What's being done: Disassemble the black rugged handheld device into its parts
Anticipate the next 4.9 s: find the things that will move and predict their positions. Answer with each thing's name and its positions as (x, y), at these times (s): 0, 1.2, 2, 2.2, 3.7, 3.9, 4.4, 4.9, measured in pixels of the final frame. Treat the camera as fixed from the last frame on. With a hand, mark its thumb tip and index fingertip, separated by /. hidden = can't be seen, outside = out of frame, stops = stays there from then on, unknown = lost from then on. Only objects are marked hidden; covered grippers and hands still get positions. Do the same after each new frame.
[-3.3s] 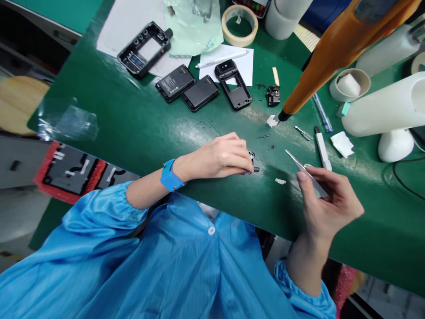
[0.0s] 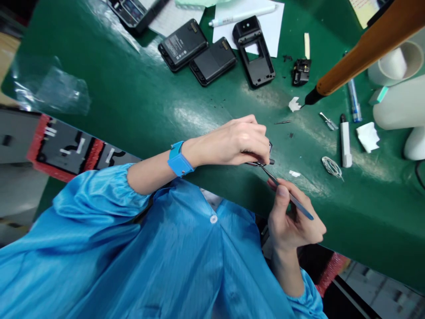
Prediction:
black handheld device front housing with screen: (260, 158) (262, 160) (254, 158) (253, 158) (247, 152) stops
left hand: (266, 157)/(262, 168) (267, 160)/(263, 169) (266, 161)/(261, 169) (266, 162)/(261, 170) (284, 152)/(271, 155) (242, 145)/(241, 149) (221, 152)/(230, 148) (231, 162)/(241, 155)

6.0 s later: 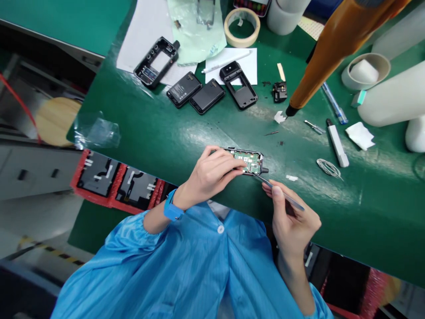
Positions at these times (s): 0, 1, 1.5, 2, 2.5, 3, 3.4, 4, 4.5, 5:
green circuit board: (247, 162) (247, 162) (247, 168) (205, 152) (171, 137) (171, 133) (169, 135) stops
metal tweezers: (279, 192) (279, 192) (282, 194) (278, 192) (287, 194) (284, 189) (278, 184) (274, 182) (282, 177) (254, 127)
left hand: (242, 169)/(244, 167) (237, 166)/(239, 172) (233, 170)/(239, 179) (195, 161)/(191, 173) (170, 148)/(170, 155) (182, 149)/(180, 145) (239, 175)/(242, 163) (239, 172)/(242, 162) (240, 176)/(241, 165) (241, 177)/(244, 164)
right hand: (273, 187)/(267, 183) (272, 188)/(267, 182) (272, 188)/(266, 183) (272, 188)/(266, 183) (280, 189)/(275, 184) (276, 186)/(274, 177) (272, 182)/(266, 172) (270, 179)/(261, 169) (277, 172)/(270, 165) (250, 126)/(248, 124)

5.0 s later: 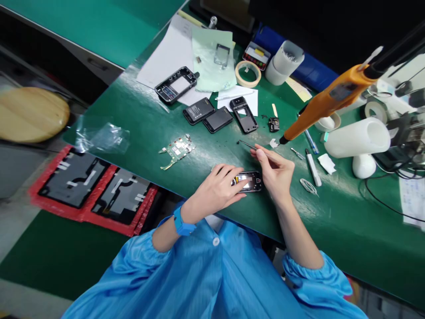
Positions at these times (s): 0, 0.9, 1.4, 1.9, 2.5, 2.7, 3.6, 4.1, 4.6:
metal tweezers: (258, 151) (292, 174) (277, 177) (257, 178) stops
left hand: (243, 191)/(246, 180) (244, 193)/(245, 181) (231, 183)/(236, 175) (235, 184)/(240, 179) (232, 181)/(238, 179) (230, 177)/(233, 175) (231, 178)/(235, 181) (234, 190)/(235, 190) (230, 191)/(236, 194)
right hand: (256, 150)/(252, 147) (296, 162)/(281, 178) (271, 180)/(262, 190) (256, 186)/(249, 191) stops

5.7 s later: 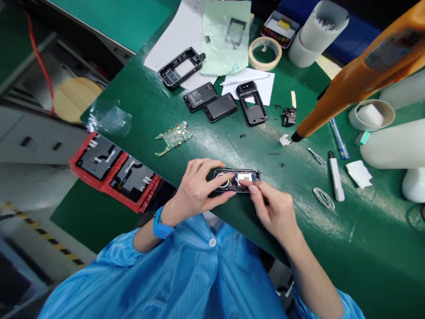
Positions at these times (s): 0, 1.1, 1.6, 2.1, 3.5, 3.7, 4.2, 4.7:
black handheld device front housing with screen: (237, 181) (243, 181) (246, 183) (252, 195) (239, 178) (239, 176) (240, 175) (172, 116)
metal tweezers: hidden hidden hidden hidden (283, 168) (281, 165) (284, 164) (281, 147)
left hand: (230, 187)/(231, 175) (243, 191)/(245, 180) (243, 195)/(251, 183) (243, 178)/(266, 183) (240, 185)/(241, 175) (240, 185)/(241, 175) (243, 184)/(243, 175) (176, 121)/(179, 115)
right hand: (250, 187)/(242, 189) (292, 178)/(273, 186) (303, 178)/(282, 182) (296, 189)/(284, 188) (277, 168)/(269, 164) (276, 167)/(270, 164) (277, 166)/(273, 164) (279, 165)/(277, 163)

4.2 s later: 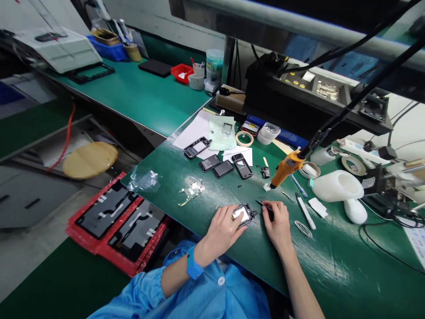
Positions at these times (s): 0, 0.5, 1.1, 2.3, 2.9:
black handheld device front housing with screen: (240, 215) (194, 179) (182, 173) (247, 198) (244, 212)
metal tweezers: (265, 206) (262, 199) (260, 189) (294, 195) (294, 195)
white utility knife with black end: (305, 212) (305, 212) (305, 212) (322, 214) (284, 213)
left hand: (243, 223)/(243, 215) (198, 182)/(199, 178) (184, 176)/(184, 172) (248, 201)/(250, 192) (247, 219)/(250, 201)
right hand: (263, 206)/(260, 204) (264, 205)/(263, 204) (264, 203)/(263, 203) (318, 213)/(315, 215) (267, 207)/(267, 219)

